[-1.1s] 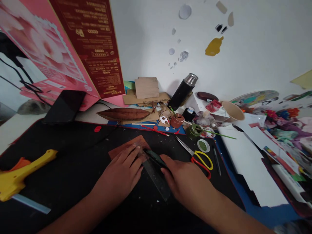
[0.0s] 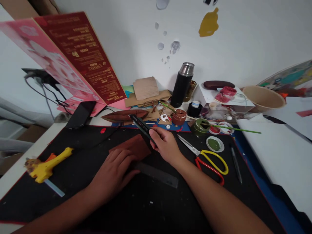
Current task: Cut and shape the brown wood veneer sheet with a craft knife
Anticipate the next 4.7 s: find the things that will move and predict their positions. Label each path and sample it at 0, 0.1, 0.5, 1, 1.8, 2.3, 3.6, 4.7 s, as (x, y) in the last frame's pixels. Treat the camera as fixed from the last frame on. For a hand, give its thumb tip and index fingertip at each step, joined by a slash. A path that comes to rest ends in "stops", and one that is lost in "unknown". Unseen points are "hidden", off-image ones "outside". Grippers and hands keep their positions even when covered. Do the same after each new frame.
dark green craft knife: (143, 128) (143, 129) (150, 123) (146, 123) (147, 125) (146, 129) (146, 129) (149, 125)
metal ruler: (153, 173) (153, 172) (152, 167) (151, 155) (148, 137) stops
brown wood veneer sheet: (132, 150) (131, 150) (131, 151) (131, 151) (132, 152) (134, 158) (129, 154) (129, 155)
left hand: (138, 170)/(137, 161) (138, 169)/(136, 161) (139, 173)/(131, 168) (138, 167)/(140, 168) (128, 155)/(126, 137) (129, 175)/(129, 147) (123, 166)/(134, 140) (131, 161)/(134, 143)
right hand: (149, 130)/(146, 134) (149, 131)/(147, 136) (156, 127)/(153, 132) (155, 130)/(150, 134) (155, 130)/(150, 132) (151, 131)/(149, 136) (150, 132)/(149, 137) (153, 127)/(152, 133)

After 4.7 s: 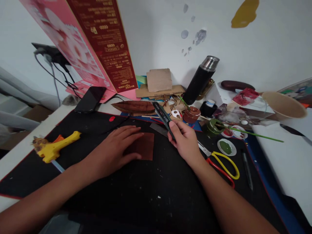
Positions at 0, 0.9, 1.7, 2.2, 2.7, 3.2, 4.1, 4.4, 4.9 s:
dark green craft knife: (164, 118) (171, 111) (160, 119) (161, 122) (163, 124) (164, 119) (159, 123) (158, 123) (156, 120)
metal ruler: (160, 130) (164, 125) (150, 145) (150, 146) (151, 146) (155, 147) (153, 146) stops
brown wood veneer sheet: (139, 146) (139, 146) (138, 146) (135, 146) (135, 146) (135, 145) (134, 145) stops
left hand: (141, 153)/(145, 134) (153, 134)/(155, 132) (138, 159)/(138, 135) (134, 155)/(140, 146) (133, 148)/(142, 148) stops
right hand: (170, 120)/(166, 126) (178, 121)/(170, 119) (167, 125)/(162, 127) (165, 123)/(164, 130) (166, 121)/(166, 133) (167, 120)/(167, 131) (163, 123)/(159, 127) (161, 124)/(159, 129) (161, 123)/(162, 134)

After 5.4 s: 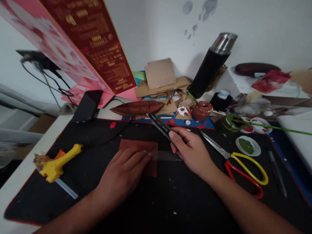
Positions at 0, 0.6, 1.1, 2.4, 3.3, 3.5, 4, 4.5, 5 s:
dark green craft knife: (163, 129) (163, 130) (161, 131) (166, 138) (166, 145) (168, 150) (172, 154) stops
right hand: (168, 131)/(167, 139) (168, 132)/(168, 140) (167, 134)/(168, 143) (174, 145)/(170, 146) (174, 151)/(172, 155) (178, 156)/(172, 152) (182, 163)/(174, 151) (179, 163)/(172, 151) (178, 162)/(173, 149)

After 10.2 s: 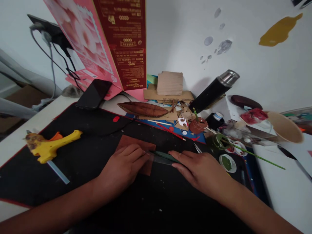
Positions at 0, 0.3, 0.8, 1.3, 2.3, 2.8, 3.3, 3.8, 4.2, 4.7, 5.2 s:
right hand: (175, 164)/(169, 154) (176, 165)/(169, 154) (173, 163)/(166, 153) (175, 164)/(169, 154) (174, 164)/(168, 154) (174, 163)/(168, 153) (172, 164)/(168, 152) (180, 162)/(166, 151) (183, 160)/(169, 150) (179, 160)/(172, 151) (178, 162)/(171, 152)

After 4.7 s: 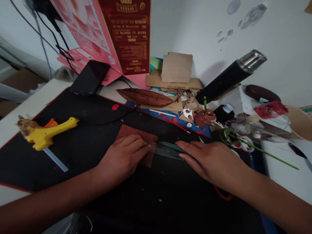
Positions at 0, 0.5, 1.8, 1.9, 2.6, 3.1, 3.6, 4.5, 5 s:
right hand: (182, 154)/(175, 144) (181, 156)/(174, 145) (177, 156)/(172, 146) (178, 157)/(172, 145) (175, 157)/(169, 145) stops

